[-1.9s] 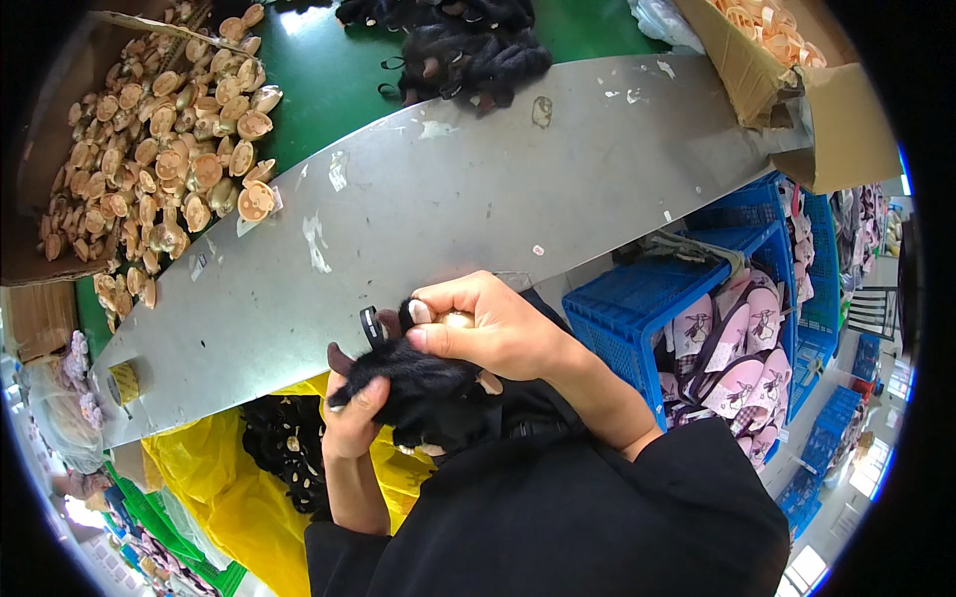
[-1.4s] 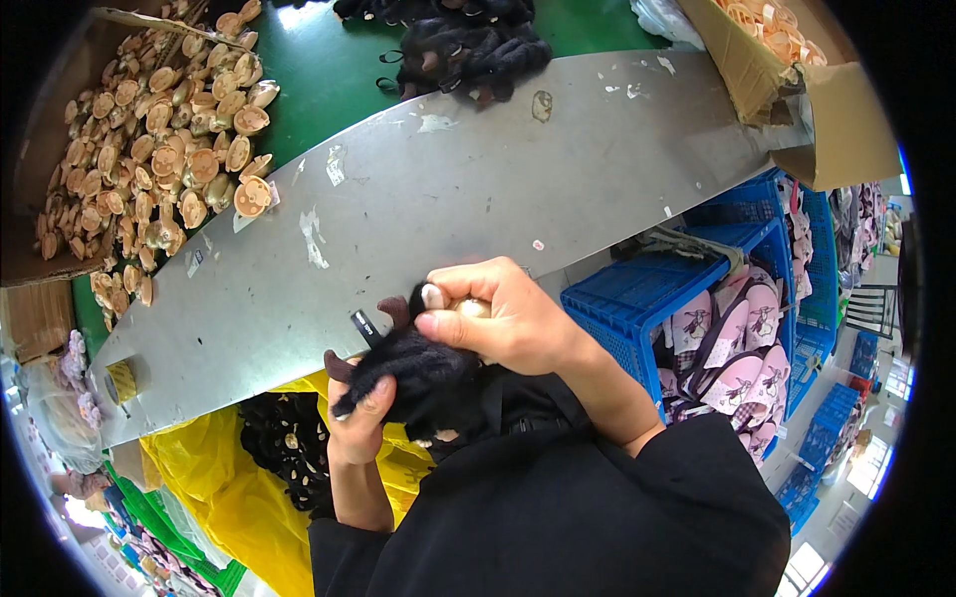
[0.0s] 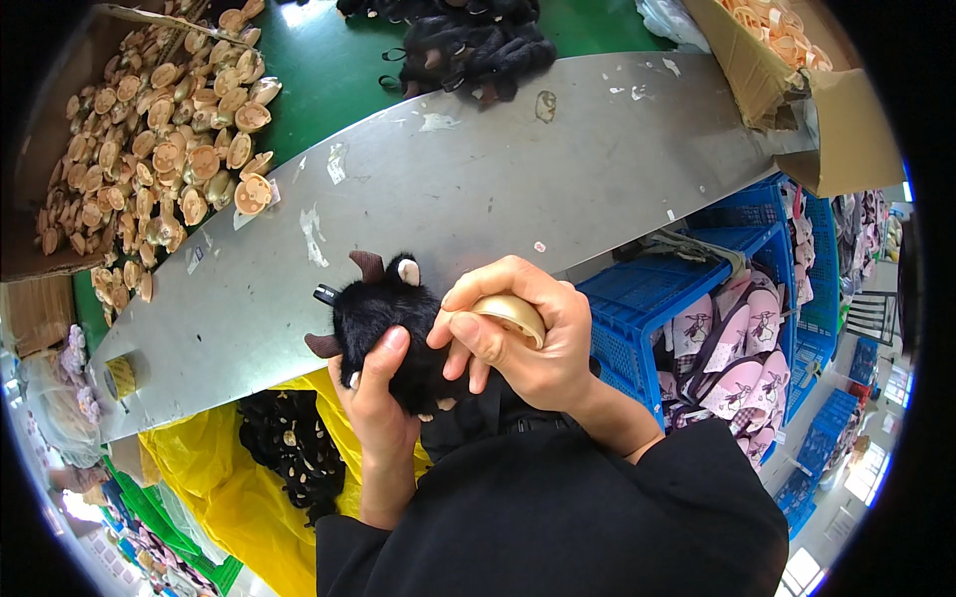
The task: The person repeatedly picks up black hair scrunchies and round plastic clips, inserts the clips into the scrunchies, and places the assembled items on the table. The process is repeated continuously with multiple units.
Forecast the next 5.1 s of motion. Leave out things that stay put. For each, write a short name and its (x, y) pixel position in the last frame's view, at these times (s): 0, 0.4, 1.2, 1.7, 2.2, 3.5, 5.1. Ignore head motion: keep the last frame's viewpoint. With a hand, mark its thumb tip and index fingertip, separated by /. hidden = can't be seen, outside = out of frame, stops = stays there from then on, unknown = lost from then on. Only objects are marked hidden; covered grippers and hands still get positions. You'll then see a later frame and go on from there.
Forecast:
black horned plush toy: (385, 331) (387, 330) (401, 339) (411, 321) (433, 348) (410, 333) (437, 357)
gold domed plastic face piece: (508, 318) (493, 315) (478, 313) (457, 288) (489, 303) (452, 312) (482, 377)
left hand: (385, 334)/(395, 303) (407, 334)/(394, 295) (406, 343)/(391, 311) (416, 340)/(410, 305) (419, 353)/(427, 306) (394, 331)/(401, 310) (448, 374)/(431, 353)
right hand: (459, 319)/(453, 302) (462, 322)/(450, 293) (445, 320)/(444, 290) (426, 315)/(440, 256) (444, 337)/(457, 294) (433, 326)/(441, 285) (508, 397)/(437, 335)

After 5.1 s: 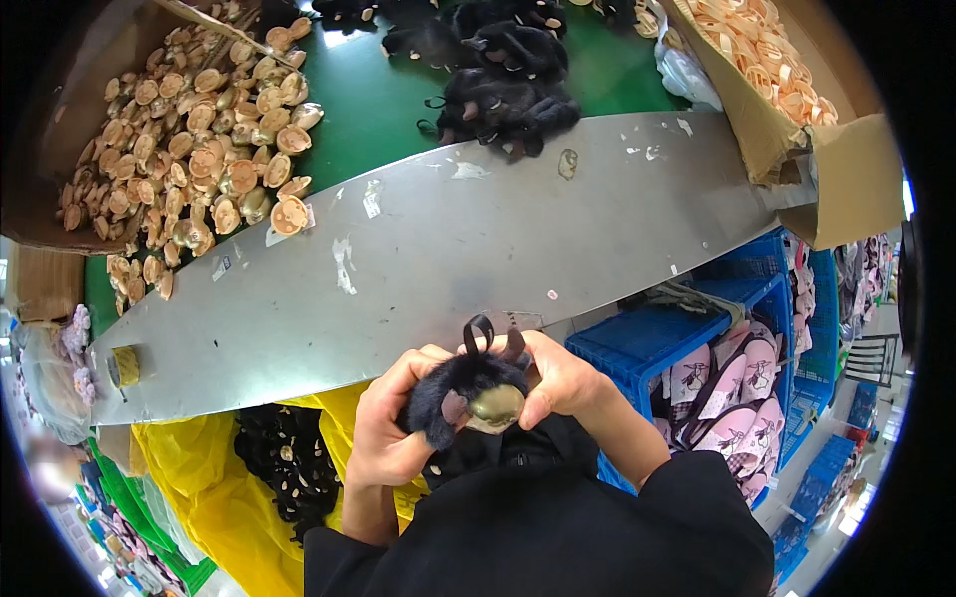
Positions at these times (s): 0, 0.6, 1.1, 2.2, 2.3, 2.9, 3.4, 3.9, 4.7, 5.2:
black horned plush toy: (456, 385) (439, 388) (474, 377) (482, 412) (479, 407) (474, 372) (441, 370) (457, 343) (443, 304) (421, 292)
gold domed plastic face piece: (494, 406) (473, 416) (473, 406) hidden hidden hidden hidden hidden hidden hidden
left hand: (466, 401)/(451, 382) (447, 410)/(440, 386) (462, 400)/(454, 362) (488, 418)/(451, 412) (485, 415)/(450, 411) (475, 384)/(449, 394) (456, 381)/(422, 384) (433, 390)/(407, 282) (425, 313)/(409, 281) (418, 310)/(396, 282)
right hand: (517, 424)/(455, 367) (492, 447)/(455, 386) (472, 439)/(473, 385) (489, 439)/(500, 411) (492, 427)/(504, 402) (479, 392)/(493, 356) (449, 418)/(459, 375) (480, 359)/(475, 355) (590, 4)/outside (585, 12)/(591, 11)

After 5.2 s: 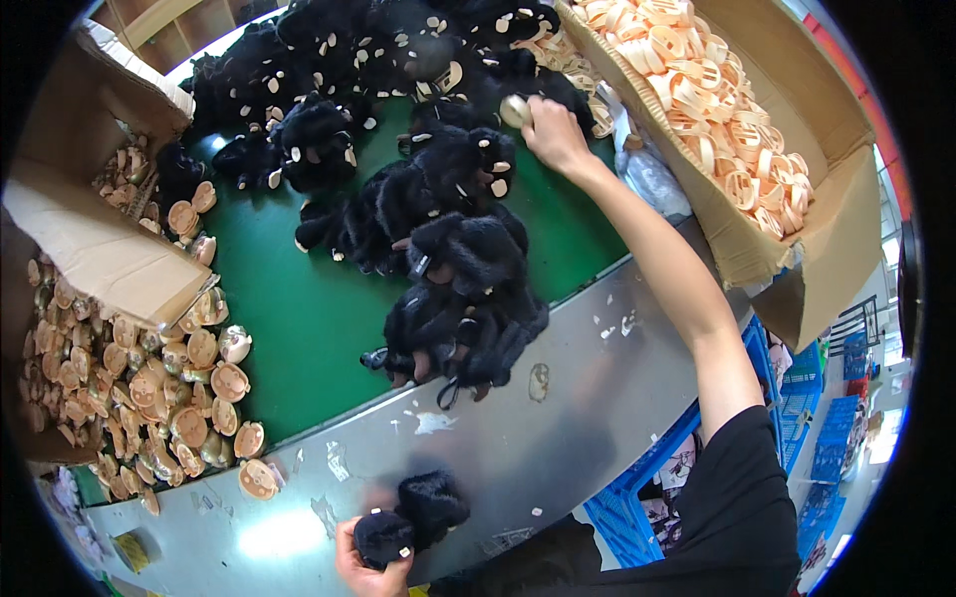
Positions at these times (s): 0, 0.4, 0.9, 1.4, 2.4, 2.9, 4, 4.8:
black horned plush toy: (406, 522) (455, 560) outside outside outside outside hidden hidden
round slotted cream plastic clip: (515, 110) (457, 515) outside outside outside outside hidden hidden
black horned plush toy: (423, 328) (423, 328) (423, 328) (423, 328) (423, 328) (423, 328) (423, 328) (397, 330)
gold domed plastic face piece: (258, 478) (258, 478) (258, 478) (258, 478) (258, 478) (258, 478) (239, 459) (608, 483)
left hand: (410, 544)/(379, 512) (431, 586)/(424, 543) outside outside outside (449, 593)/outside outside (370, 329)/(372, 299)
right hand: (525, 116)/(532, 112) (468, 495)/(451, 487) outside outside outside outside/(436, 591) (272, 475)/(255, 463) (584, 474)/(579, 480)

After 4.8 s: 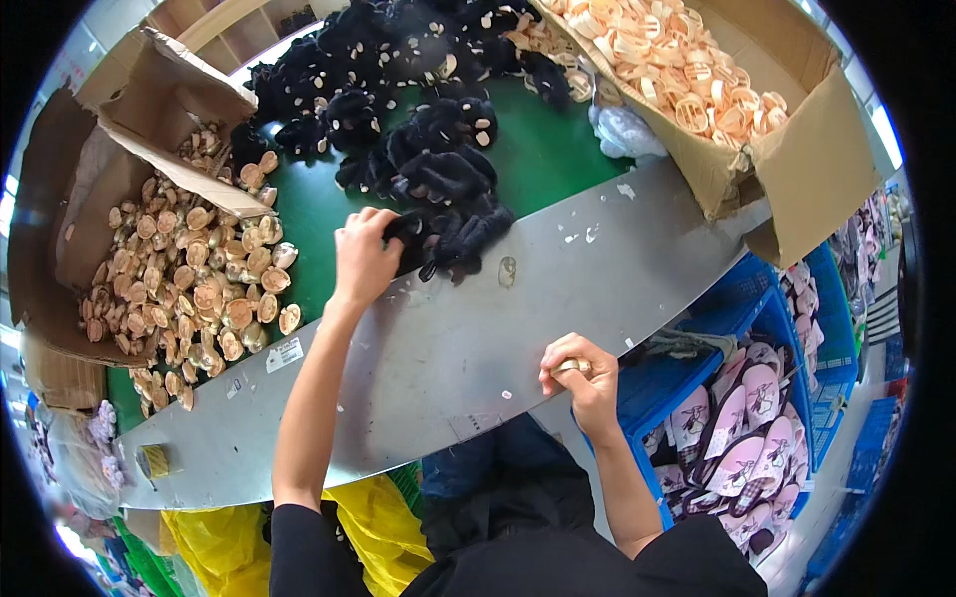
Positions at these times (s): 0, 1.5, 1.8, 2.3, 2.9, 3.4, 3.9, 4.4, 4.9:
black horned plush toy: (408, 239) (412, 484) (398, 459) (407, 467) (412, 475) (418, 494) (400, 465) (403, 468) (414, 474)
gold domed plastic face piece: (572, 367) (457, 470) (445, 471) (452, 466) (457, 461) (447, 481) (444, 472) (451, 470) (459, 465)
left hand: (390, 241)/(393, 219) (347, 471)/(377, 456) (412, 478)/(391, 427) (361, 457)/(354, 415) (373, 464)/(358, 418) (381, 491)/(369, 436) (382, 477)/(391, 443) (400, 468)/(395, 440) (394, 469)/(399, 432)
right hand: (558, 369)/(549, 368) (432, 450)/(435, 460) (421, 447)/(437, 468) (427, 440)/(446, 466) (426, 430)/(450, 462) (408, 447)/(431, 476) (410, 437)/(432, 470) (418, 433)/(441, 469) (432, 431)/(451, 465)

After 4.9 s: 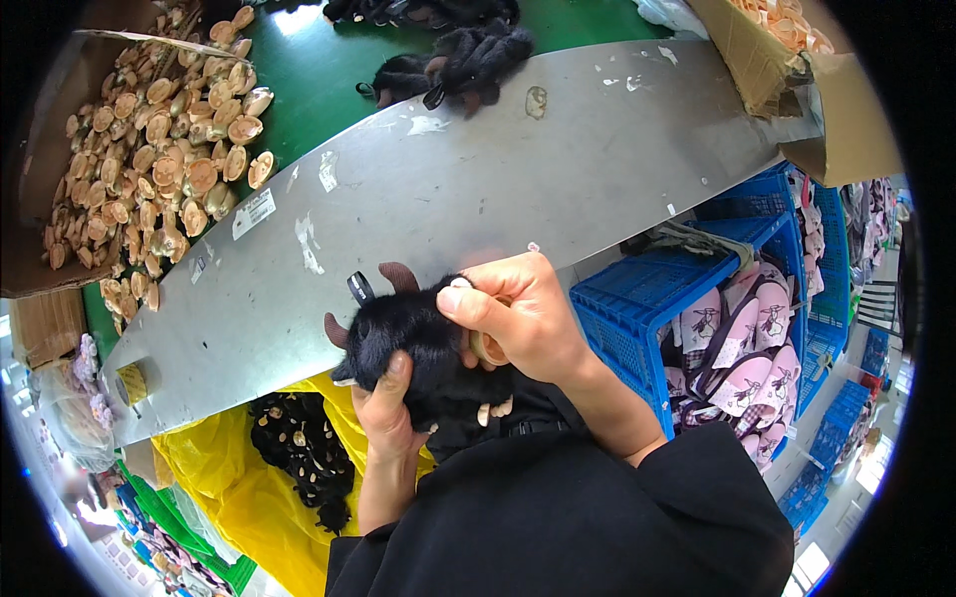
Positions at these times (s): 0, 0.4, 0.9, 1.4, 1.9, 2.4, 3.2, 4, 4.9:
black horned plush toy: (418, 355) (416, 359) (420, 357) (416, 350) (385, 345) (386, 355) (383, 345) (419, 364) (416, 362)
gold domed plastic face piece: (490, 340) (492, 350) (490, 338) (493, 324) (497, 308) (472, 320) (437, 315) (467, 315) (443, 316)
left hand: (390, 350)/(394, 298) (405, 378)/(415, 302) (410, 373)/(404, 309) (452, 374)/(426, 306) (372, 329)/(374, 306) (406, 355)/(395, 293) (400, 346)/(393, 321) (388, 369)/(406, 308) (415, 374)/(408, 319)
right hand: (444, 292)/(469, 341) (440, 298)/(473, 347) (443, 288)/(483, 333) (447, 285)/(457, 323) (487, 289)/(475, 262) (455, 318)/(436, 299) (413, 316)/(425, 274) (429, 358)/(433, 305) (435, 315)/(417, 302)

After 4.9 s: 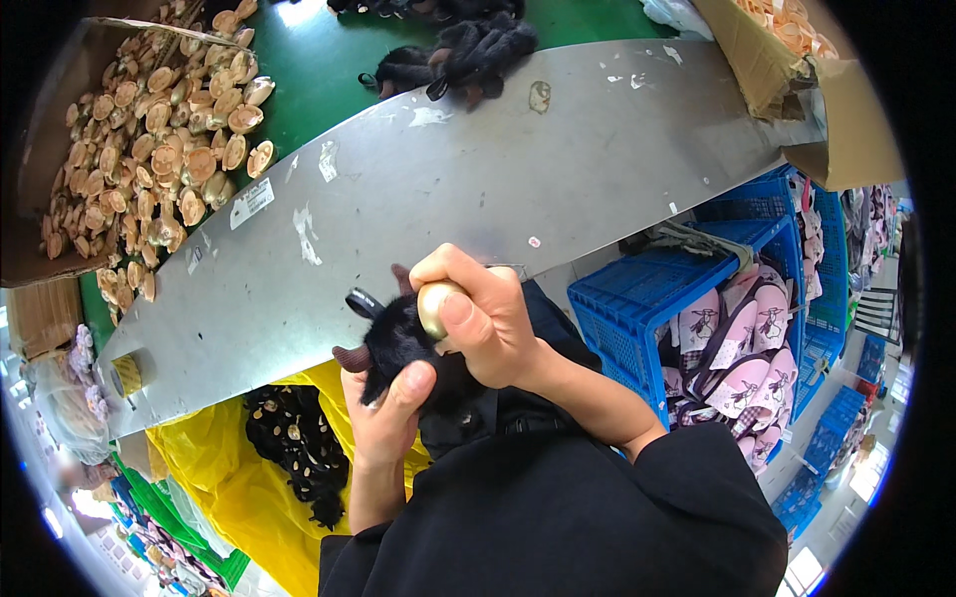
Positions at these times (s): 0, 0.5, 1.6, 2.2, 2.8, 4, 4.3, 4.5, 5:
black horned plush toy: (414, 355) (404, 343) (401, 336) (410, 308) (420, 301) (466, 356) (457, 361) (457, 357) (475, 408)
gold domed plastic face piece: (442, 309) (449, 320) hidden (446, 308) (458, 304) (499, 380) (485, 387) (467, 384) hidden
left hand: (413, 367)/(407, 312) (390, 336)/(401, 312) (407, 329)/(408, 326) (432, 319)/(419, 291) (440, 316)/(410, 303) (473, 378)/(456, 359) (455, 380)/(448, 359) (453, 369)/(443, 345) (479, 408)/(446, 402)
right hand: (435, 307)/(416, 294) (421, 349)/(427, 289) (421, 311)/(420, 277) (437, 293)/(433, 262) (448, 313)/(463, 281) (530, 390)/(456, 337) (517, 411)/(455, 360) (484, 412)/(474, 362) (486, 424)/(498, 412)

